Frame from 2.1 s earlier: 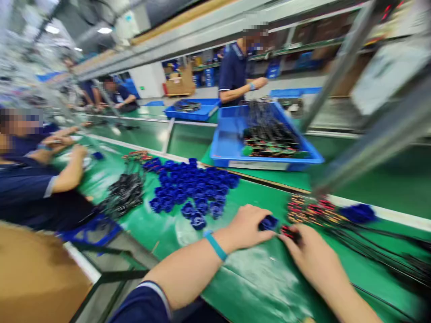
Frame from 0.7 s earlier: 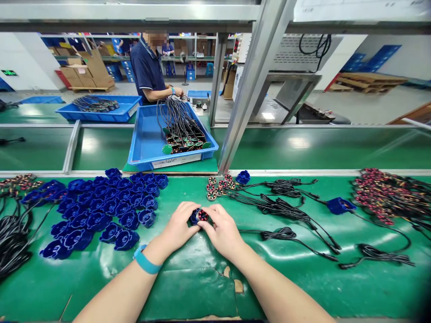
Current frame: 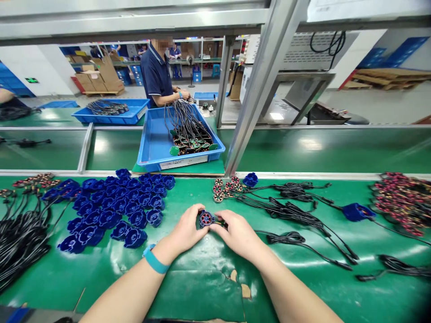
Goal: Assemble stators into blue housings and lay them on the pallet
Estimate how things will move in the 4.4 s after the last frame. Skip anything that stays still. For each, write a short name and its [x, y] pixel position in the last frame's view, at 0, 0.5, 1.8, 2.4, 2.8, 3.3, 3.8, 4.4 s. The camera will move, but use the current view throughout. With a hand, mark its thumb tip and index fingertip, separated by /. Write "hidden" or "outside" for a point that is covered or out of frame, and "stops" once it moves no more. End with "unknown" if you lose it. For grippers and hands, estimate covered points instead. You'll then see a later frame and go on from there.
left hand: [205, 226]/[204, 210] [208, 225]/[204, 217] [207, 229]/[212, 220] [209, 227]/[211, 215] [208, 226]/[210, 216] stops
right hand: [210, 223]/[210, 215] [216, 223]/[218, 218] [220, 217]/[216, 213] [214, 220]/[211, 223] [214, 222]/[212, 222] [214, 223]/[210, 225] [218, 228]/[208, 221] [216, 222]/[213, 217]

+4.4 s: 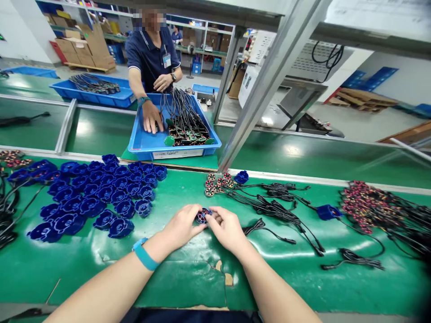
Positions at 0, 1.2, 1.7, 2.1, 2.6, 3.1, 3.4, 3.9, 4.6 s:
blue plastic housing: [203, 215] [222, 232] [321, 211] [312, 207] stops
stator with black cable: [203, 216] [223, 229] [321, 209] [313, 206] stops
blue plastic housing: hidden hidden [158, 183] [173, 187] [186, 199] [189, 201] [193, 203] [186, 208] [195, 213]
stator with black cable: hidden hidden [210, 191] [210, 191] [203, 206] [204, 205] [210, 203] [208, 208] [212, 203]
left hand: [204, 224]/[205, 213] [204, 230]/[205, 201] [183, 200]/[175, 184] [173, 200]/[180, 186] [186, 206]/[190, 204] [191, 206]/[190, 188] [193, 209]/[194, 193] [202, 223]/[191, 194] [201, 225]/[199, 205]
right hand: [209, 216]/[206, 211] [219, 236]/[221, 226] [317, 209]/[326, 212] [256, 195]/[259, 190] [203, 212]/[204, 206] [201, 210]/[203, 202] [206, 208]/[206, 198] [205, 211]/[208, 205] [210, 208]/[211, 200]

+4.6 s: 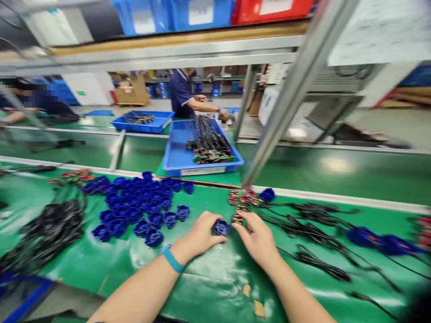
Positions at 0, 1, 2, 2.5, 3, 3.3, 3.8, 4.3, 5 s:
blue plastic housing: [221, 228] [224, 229] [229, 230] [227, 228] [224, 226] [224, 224] [224, 231] [231, 232] [230, 230]
stator with black cable: [238, 219] [228, 228] [230, 229] [229, 230] [226, 227] [225, 225] [225, 231] [231, 232] [230, 231]
left hand: [227, 241]/[225, 221] [230, 238]/[230, 223] [229, 240]/[227, 221] [227, 236]/[231, 227] [226, 231]/[229, 225] [226, 231]/[229, 225] [232, 246]/[225, 227] [229, 239]/[234, 229] [229, 239]/[233, 230]
right hand: [236, 224]/[237, 216] [229, 232]/[225, 226] [226, 250]/[226, 232] [242, 235]/[240, 229] [243, 229]/[241, 239] [241, 232]/[237, 237] [243, 229]/[241, 232] [239, 233]/[236, 222] [234, 230]/[230, 220]

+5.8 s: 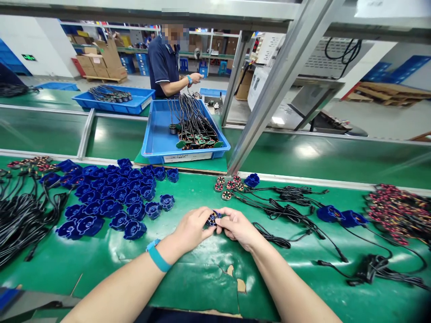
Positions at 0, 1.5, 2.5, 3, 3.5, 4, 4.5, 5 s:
blue plastic housing: [213, 220] [217, 207] [219, 210] [327, 225] [331, 219] stops
stator with black cable: [212, 220] [218, 210] [221, 211] [329, 225] [333, 218] stops
blue plastic housing: [166, 202] [166, 202] [166, 202] [166, 202] [166, 202] [166, 202] [193, 210] [197, 215]
stator with black cable: [226, 195] [226, 195] [226, 195] [226, 195] [226, 195] [226, 195] [220, 208] [217, 213]
right hand: [213, 218]/[211, 213] [207, 217]/[211, 211] [211, 213]/[212, 205] [337, 226]/[317, 219] [327, 217]/[332, 221] [253, 208]/[253, 198] [222, 211]/[222, 207] [216, 215]/[217, 209]

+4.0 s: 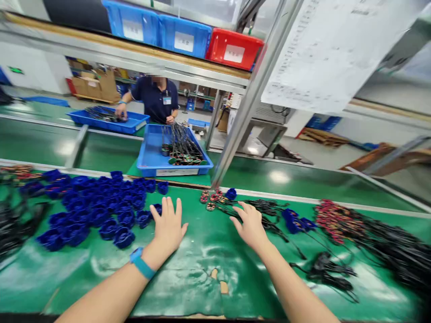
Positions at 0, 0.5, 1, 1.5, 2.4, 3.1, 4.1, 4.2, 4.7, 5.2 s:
blue plastic housing: [157, 210] [183, 217] [186, 222] [184, 223] [187, 226] [181, 221] [190, 230] stops
stator with black cable: [211, 206] [206, 217] [203, 220] [193, 221] [191, 223] [187, 221] [192, 228] stops
left hand: [184, 221]/[180, 201] [184, 230]/[190, 213] [187, 227]/[189, 213] [184, 230]/[189, 217] [188, 232]/[192, 218] [188, 226]/[190, 218] [190, 236]/[195, 226] stops
right hand: [233, 216]/[233, 208] [207, 220]/[207, 217] [202, 223]/[203, 217] [192, 229]/[190, 220] [192, 229]/[189, 220] [201, 221]/[199, 221] [203, 222]/[201, 228] [203, 223]/[202, 226] [200, 224]/[200, 227] [196, 221]/[195, 219]

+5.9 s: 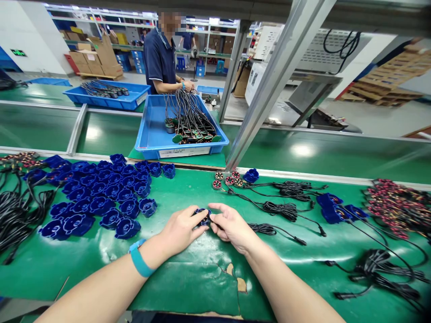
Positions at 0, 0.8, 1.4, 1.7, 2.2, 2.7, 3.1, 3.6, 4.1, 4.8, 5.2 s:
blue plastic housing: [203, 218] [202, 218] [204, 220] [203, 219] [209, 222] [206, 221] [206, 220] [204, 215] [208, 214] [234, 230] [324, 217]
stator with black cable: [204, 220] [203, 220] [203, 221] [202, 219] [209, 224] [206, 222] [206, 221] [206, 216] [208, 212] [234, 227] [327, 216]
left hand: [205, 226]/[208, 214] [203, 224]/[207, 218] [203, 226]/[208, 217] [204, 227]/[203, 219] [211, 230]/[210, 218] [212, 231]/[209, 219] [212, 228]/[208, 217] [209, 225]/[210, 214] [208, 225]/[206, 210] [203, 215]/[200, 187] [183, 189]/[179, 177]
right hand: [209, 213]/[208, 206] [207, 216]/[204, 204] [204, 219]/[206, 213] [205, 217]/[205, 214] [213, 217]/[213, 217] [212, 218]/[213, 220] [210, 216]/[213, 217] [210, 223]/[209, 214] [208, 222]/[208, 206] [228, 241]/[237, 228] [323, 214]/[332, 212]

